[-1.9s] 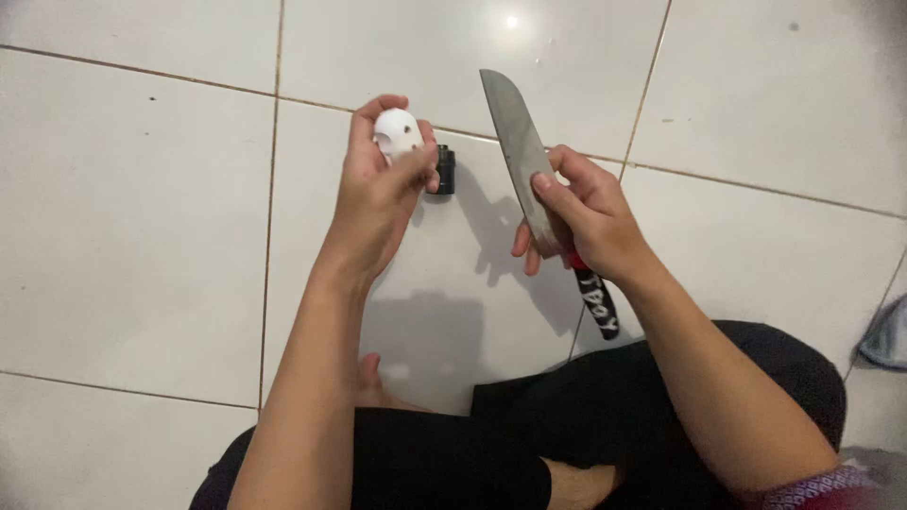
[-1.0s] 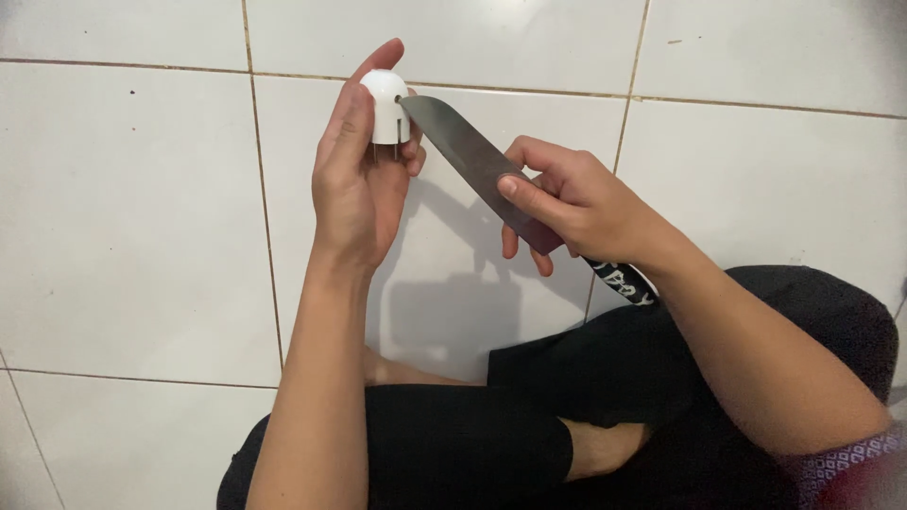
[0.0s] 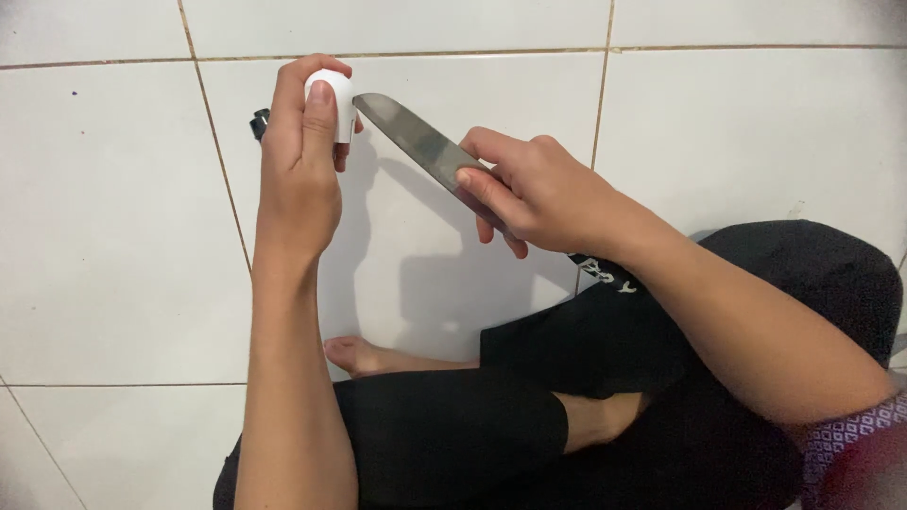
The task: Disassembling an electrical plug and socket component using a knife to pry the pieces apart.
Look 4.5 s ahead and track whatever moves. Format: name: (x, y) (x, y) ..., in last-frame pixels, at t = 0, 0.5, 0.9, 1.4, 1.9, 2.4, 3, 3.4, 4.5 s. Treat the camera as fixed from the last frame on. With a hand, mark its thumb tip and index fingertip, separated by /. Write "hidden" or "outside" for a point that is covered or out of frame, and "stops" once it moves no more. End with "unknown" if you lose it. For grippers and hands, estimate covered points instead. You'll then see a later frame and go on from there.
kitchen knife with black and red handle: (488, 195) (445, 166) (439, 182) (460, 167) (510, 221) (511, 215) (490, 207) (483, 169) (448, 168)
white plug housing: (333, 106) (336, 126) (332, 169) (339, 126) (322, 91) (330, 88) (335, 97) (330, 125) (324, 133)
left hand: (315, 82)/(350, 76) (317, 88)/(354, 107) (325, 130)/(366, 154) (324, 97)/(359, 104) (282, 80)/(314, 47) (299, 84)/(315, 48) (329, 81)/(336, 41) (325, 87)/(351, 89) (327, 124)/(319, 82)
right hand: (459, 175)/(465, 192) (497, 190)/(481, 169) (499, 201)/(465, 174) (469, 185)/(478, 171) (468, 177)/(452, 198) (467, 164)/(450, 192) (461, 179)/(449, 193) (495, 178)/(470, 147) (469, 195)/(480, 180)

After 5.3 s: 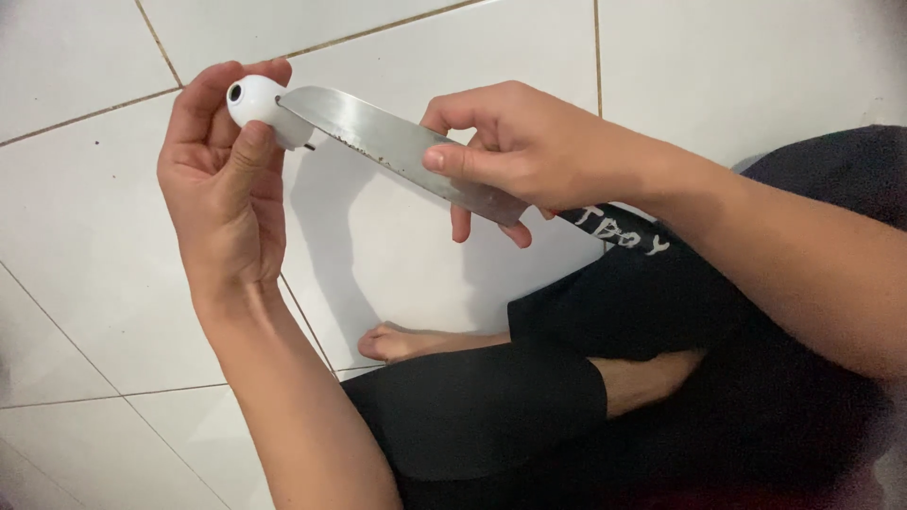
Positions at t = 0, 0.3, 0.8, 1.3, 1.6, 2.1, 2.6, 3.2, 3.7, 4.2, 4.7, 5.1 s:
kitchen knife with black and red handle: (482, 178) (489, 179) (461, 175) (471, 165) (470, 182) (482, 189) (471, 153) (482, 182) (475, 183) (474, 164) (474, 179) (481, 181)
white plug housing: (266, 111) (268, 109) (279, 136) (252, 131) (265, 121) (278, 143) (268, 151) (275, 132) (279, 137) (266, 132) (272, 128) (279, 142)
left hand: (269, 119)/(237, 69) (278, 122)/(243, 77) (283, 141)/(256, 86) (246, 132)/(235, 91) (268, 130)/(237, 80) (279, 142)/(256, 94) (243, 135)/(264, 119) (274, 140)/(245, 93) (291, 144)/(263, 91) (262, 131)/(242, 95) (272, 136)/(240, 85) (282, 150)/(252, 97)
right hand: (432, 156)/(423, 170) (433, 152)/(431, 173) (434, 173)/(433, 180) (442, 155)/(440, 147) (431, 162)/(424, 178) (436, 174)/(434, 191) (442, 151)/(441, 138) (434, 165)/(428, 179) (440, 178)/(434, 190) (442, 155)/(436, 147) (432, 165)/(430, 183) (440, 171)/(437, 185)

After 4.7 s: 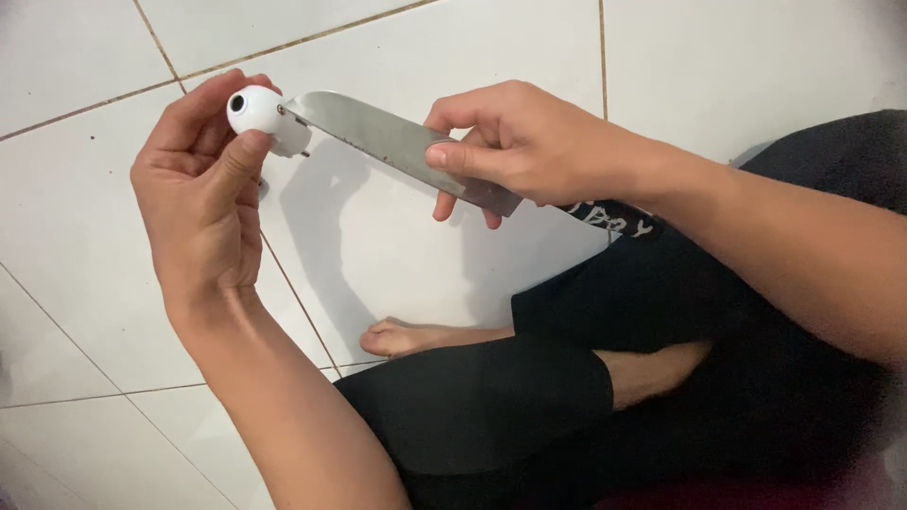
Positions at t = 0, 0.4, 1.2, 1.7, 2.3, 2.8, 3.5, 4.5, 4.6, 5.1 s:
kitchen knife with black and red handle: (473, 170) (480, 172) (476, 162) (477, 161) (430, 141) (477, 148) (437, 118) (481, 156) (484, 156) (479, 149)
white plug housing: (266, 119) (273, 133) (261, 116) (268, 116) (283, 143) (273, 127) (279, 143) (258, 117) (266, 127) (244, 124)
small metal screw: hidden hidden hidden hidden hidden hidden (304, 125) (287, 103) (294, 113) (262, 106)
left hand: (266, 128)/(232, 75) (277, 141)/(245, 88) (265, 131)/(225, 78) (275, 130)/(232, 79) (283, 145)/(265, 95) (298, 146)/(239, 66) (266, 122)/(262, 75) (293, 140)/(230, 79) (289, 130)/(242, 72) (241, 132)/(214, 89)
right hand: (430, 155)/(428, 175) (439, 161)/(435, 177) (434, 147)/(431, 163) (431, 143)/(425, 160) (454, 163)/(454, 157) (440, 141)/(435, 151) (452, 129)/(449, 118) (445, 140)/(461, 163) (453, 147)/(453, 166) (448, 135)/(444, 143)

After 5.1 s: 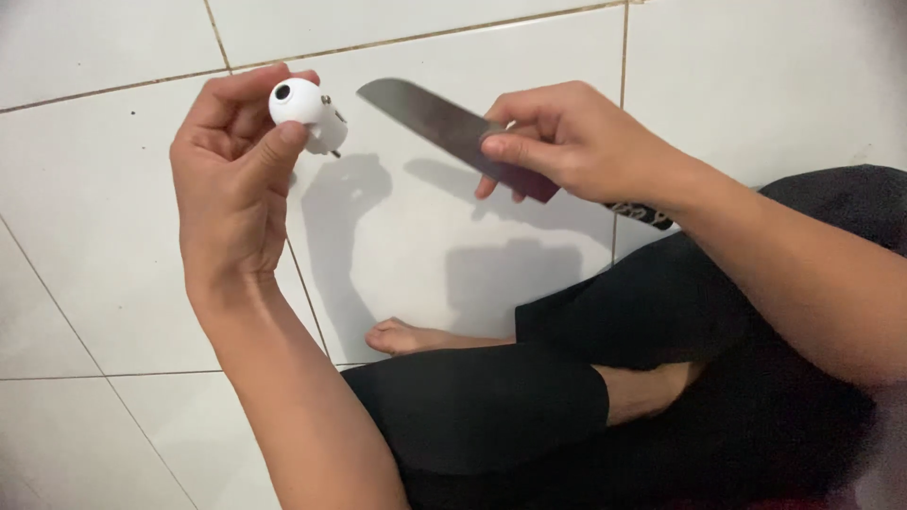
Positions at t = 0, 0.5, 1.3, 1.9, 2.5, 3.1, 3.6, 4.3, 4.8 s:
kitchen knife with black and red handle: (514, 159) (511, 171) (518, 174) (518, 171) (533, 180) (480, 141) (491, 121) (493, 116) (495, 106)
white plug housing: (308, 113) (320, 115) (319, 105) (324, 109) (325, 107) (331, 135) (339, 108) (326, 110) (322, 92)
small metal screw: (326, 99) (345, 108) (343, 97) (349, 102) (352, 105) (357, 130) (354, 117) (348, 97) (344, 83)
left hand: (306, 120)/(284, 79) (333, 133)/(294, 80) (334, 122)/(295, 71) (341, 126)/(301, 72) (339, 136)/(308, 76) (333, 110)/(332, 82) (369, 152)/(331, 67) (361, 138)/(343, 83) (301, 75)/(343, 68)
right hand: (489, 143)/(482, 151) (477, 159)/(466, 172) (473, 154)/(453, 170) (473, 153)/(455, 166) (483, 156)/(497, 189) (478, 156)/(487, 145) (480, 131)/(491, 126) (485, 130)/(492, 121) (483, 120)/(497, 110)

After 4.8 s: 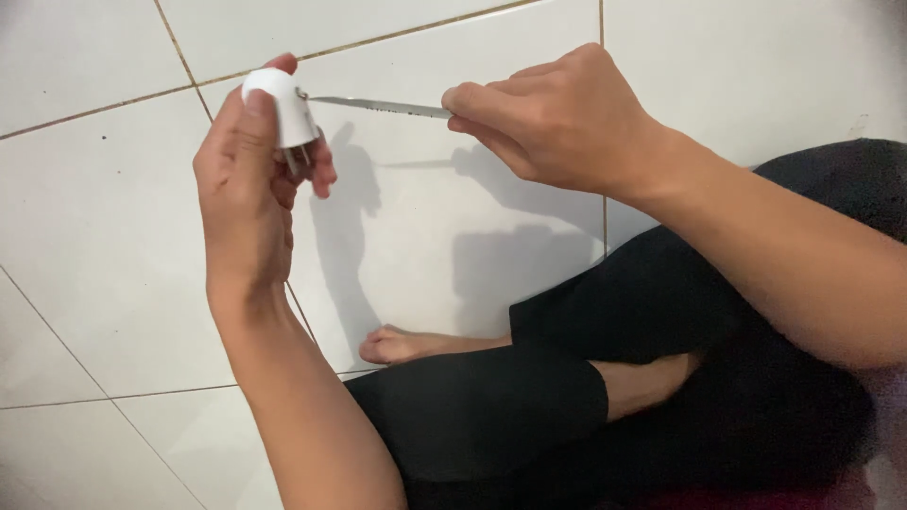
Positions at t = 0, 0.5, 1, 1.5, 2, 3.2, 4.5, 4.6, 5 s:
kitchen knife with black and red handle: (451, 113) (490, 103) (489, 35) stops
white plug housing: (281, 106) (366, 90) (413, 98) (407, 102) (420, 96) (426, 115) (425, 117) (421, 120) (467, 105)
small metal screw: (303, 95) (389, 76) (439, 84) (455, 44) hidden hidden hidden hidden hidden
left hand: (254, 91)/(303, 79) (365, 90)/(372, 63) (430, 103)/(418, 66) (444, 110)/(400, 85) (461, 124)/(397, 56) (407, 115)/(383, 111) (365, 85)/(392, 141) (367, 87)/(390, 146) (125, 131)/(182, 153)
right hand: (453, 123)/(467, 111) (468, 111)/(472, 85) (443, 79)/(446, 95) (460, 45)/(463, 33) (435, 118)/(422, 59) (433, 158)/(451, 90) (427, 157)/(427, 93) (430, 153)/(428, 89) (477, 135)/(471, 79)

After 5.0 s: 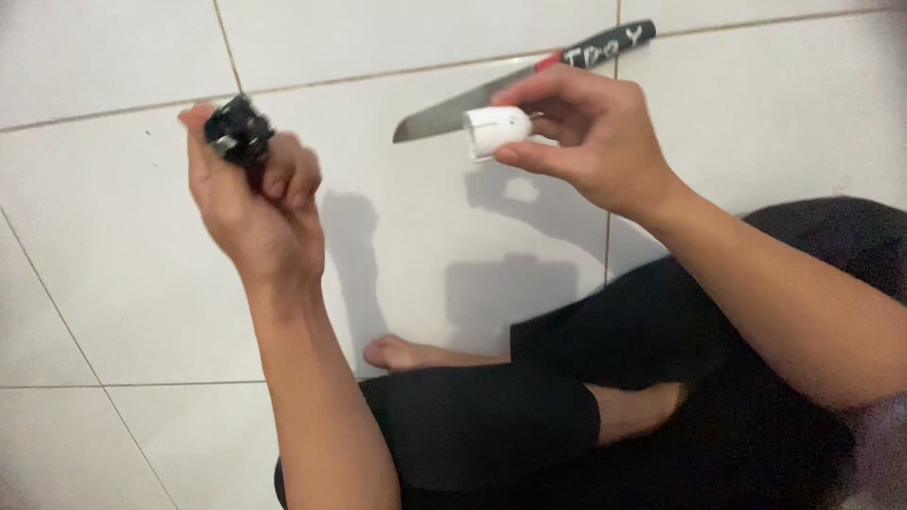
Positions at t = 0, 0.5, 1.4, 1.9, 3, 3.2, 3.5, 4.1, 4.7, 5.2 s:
white plug housing: (497, 132) (543, 156) (555, 151) (555, 139) (573, 125) (573, 122) (571, 122) (573, 129) (567, 145) (561, 140)
black plug insert with metal prongs: (238, 130) (400, 123) (492, 111) (496, 111) (490, 127) (491, 123) (493, 121) (472, 123) (440, 98) (457, 121)
left hand: (193, 126)/(239, 150) (346, 114)/(384, 152) (472, 139)/(454, 139) (474, 149)/(456, 136) (472, 142)/(470, 128) (472, 143)/(467, 125) (467, 143)/(461, 131) (457, 145)/(457, 124) (436, 134)/(469, 125) (446, 142)/(481, 129)
right hand: (504, 158)/(503, 110) (532, 107)/(515, 140) (520, 133)/(482, 89) (518, 138)/(497, 91) (500, 154)/(517, 108) (502, 149)/(516, 106) (503, 138)/(507, 103) (502, 154)/(512, 106) (565, 91)/(515, 98) (498, 162)/(497, 111)

